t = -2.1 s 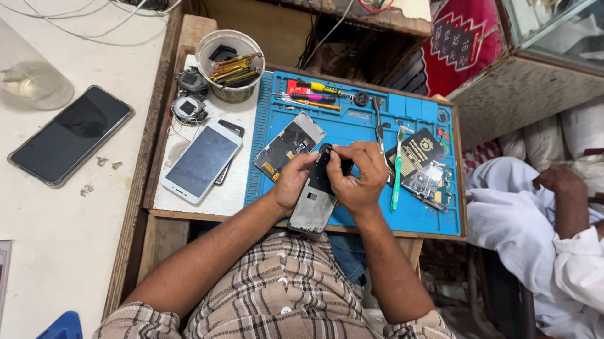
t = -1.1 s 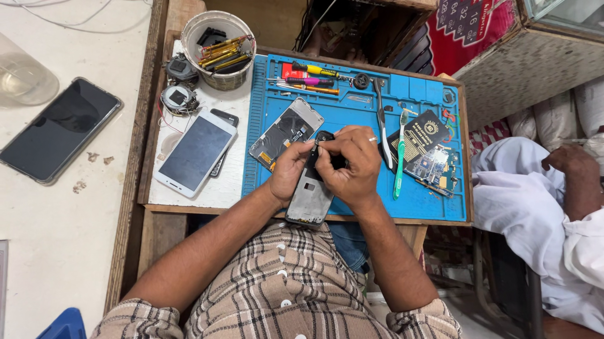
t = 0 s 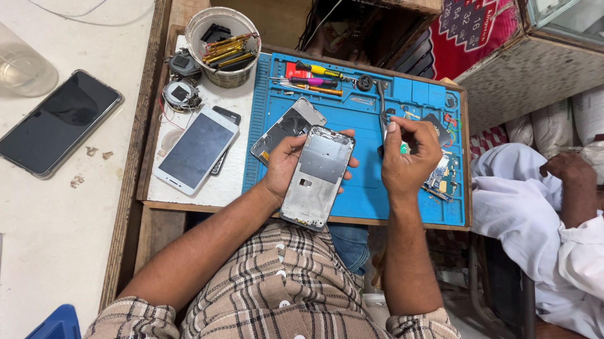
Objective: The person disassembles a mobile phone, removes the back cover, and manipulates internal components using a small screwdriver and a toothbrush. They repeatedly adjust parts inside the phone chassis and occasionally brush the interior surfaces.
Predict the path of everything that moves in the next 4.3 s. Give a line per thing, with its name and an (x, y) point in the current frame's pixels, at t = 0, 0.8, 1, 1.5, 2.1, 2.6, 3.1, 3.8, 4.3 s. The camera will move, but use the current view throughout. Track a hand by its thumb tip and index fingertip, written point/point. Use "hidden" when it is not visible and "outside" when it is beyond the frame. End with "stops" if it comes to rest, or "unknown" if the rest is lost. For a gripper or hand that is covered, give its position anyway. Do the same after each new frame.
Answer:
silver and black phone chassis: (317, 178) (316, 173) (316, 173) (315, 170) (311, 172) (312, 167) (306, 167) (315, 169) (327, 169)
small thin metal tool: (387, 122) hidden hidden hidden hidden (477, 193) (460, 168) (430, 122) hidden
left hand: (304, 135)/(351, 134) (300, 133)/(344, 130) (300, 132)/(345, 129) (302, 130)/(344, 127) (299, 133)/(340, 131) (299, 129)/(339, 127) (287, 118)/(331, 120) (288, 127)/(331, 121) (293, 136)/(332, 122)
right hand: (391, 122)/(392, 119) (371, 129)/(371, 124) (422, 128)/(422, 122) (487, 190)/(487, 184) (479, 195)/(478, 192) (486, 189)/(483, 188) (471, 189)/(467, 189) (432, 130)/(435, 123) (337, 132)/(337, 123)

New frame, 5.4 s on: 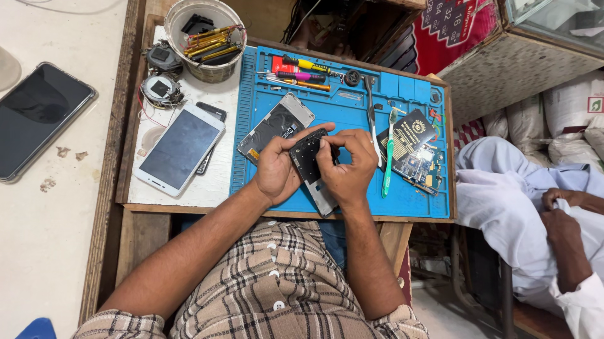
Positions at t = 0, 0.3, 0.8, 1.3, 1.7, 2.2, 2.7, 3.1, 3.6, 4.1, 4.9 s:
silver and black phone chassis: (317, 172) (317, 172) (317, 174) (318, 174) (318, 174) (317, 181) (318, 171) (319, 171) (315, 171) (317, 166) (331, 185)
small thin metal tool: (321, 138) (320, 139) (325, 135) (328, 135) (326, 138) (408, 159) (467, 174) (454, 179) (421, 168) (376, 153) hidden
left hand: (291, 139)/(329, 127) (291, 139)/(331, 127) (292, 140)/(331, 128) (293, 141)/(332, 128) (292, 141)/(331, 129) (293, 124)/(332, 141) (290, 116)/(328, 134) (289, 117)/(328, 135) (285, 117)/(324, 135) (281, 117)/(313, 121) (304, 137)/(346, 170)
right hand: (324, 141)/(328, 140) (322, 143)/(326, 142) (328, 139)/(331, 139) (331, 137)/(334, 138) (331, 139)/(333, 141) (384, 141)/(377, 141) (470, 175)/(468, 180) (459, 180)/(458, 183) (458, 182)/(458, 184) (384, 158)/(385, 154) (370, 162)/(370, 155)

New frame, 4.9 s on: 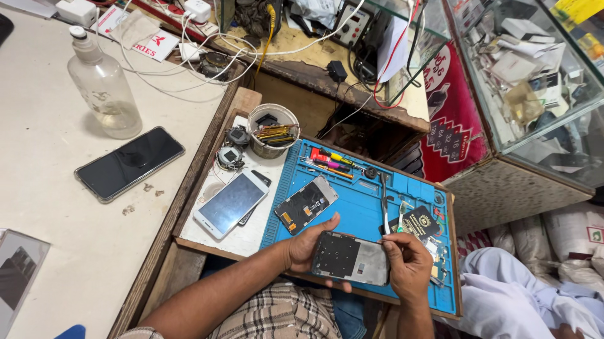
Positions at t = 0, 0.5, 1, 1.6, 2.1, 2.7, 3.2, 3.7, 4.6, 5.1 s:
silver and black phone chassis: (351, 258) (352, 258) (350, 249) (350, 250) (351, 247) (351, 243) (349, 244) (346, 240) (345, 238) (343, 235)
small thin metal tool: hidden hidden (321, 239) (323, 240) (330, 233) (329, 231) (382, 222) (383, 222) (386, 223) (403, 228)
left hand: (335, 211)/(365, 246) (342, 231)/(362, 253) (335, 222)/(350, 243) (334, 224)/(347, 241) (333, 224)/(350, 241) (332, 223)/(349, 241) (333, 223)/(360, 241) (330, 220)/(352, 238) (325, 216)/(353, 235) (323, 212)/(356, 229)
right hand: (387, 243)/(387, 237) (398, 239)/(397, 238) (331, 246)/(334, 238) (328, 244)/(330, 237) (331, 239)/(336, 235) (331, 237)/(336, 234) (382, 225)/(386, 225) (359, 229)/(362, 228) (385, 228)/(388, 226) (406, 233)/(406, 230)

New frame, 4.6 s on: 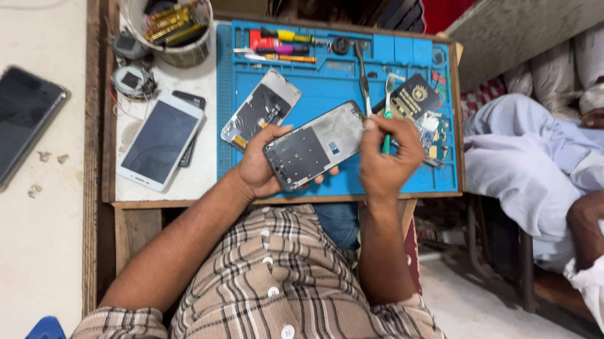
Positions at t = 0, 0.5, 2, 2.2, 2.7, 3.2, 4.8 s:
silver and black phone chassis: (317, 146) (313, 145) (310, 169) (308, 168) (306, 163) (306, 151) (322, 165)
small thin metal tool: (364, 118) (388, 118) (352, 121) (357, 119) (366, 118) (360, 121) hidden
left hand: (286, 126)/(327, 140) (280, 122)/(329, 133) (277, 110)/(344, 139) (272, 109)/(340, 138) (270, 106)/(337, 130) (323, 155)/(326, 117) (320, 143)/(341, 162)
right hand: (364, 124)/(367, 120) (392, 124)/(391, 120) (361, 127)/(358, 120) (366, 125)/(362, 119) (371, 121)/(372, 118) (369, 123)/(368, 122) (346, 111)/(345, 110)

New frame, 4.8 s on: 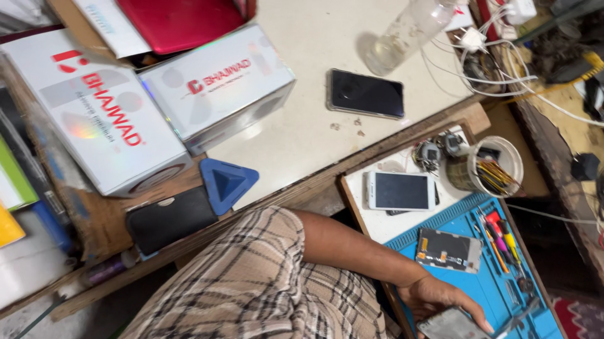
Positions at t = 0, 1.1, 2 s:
silver and black phone chassis: (455, 327) (498, 317) (496, 309)
left hand: (481, 317)/outside (502, 287)/(514, 328) (495, 272)/(518, 326)
right hand: (514, 325)/(513, 323) outside outside

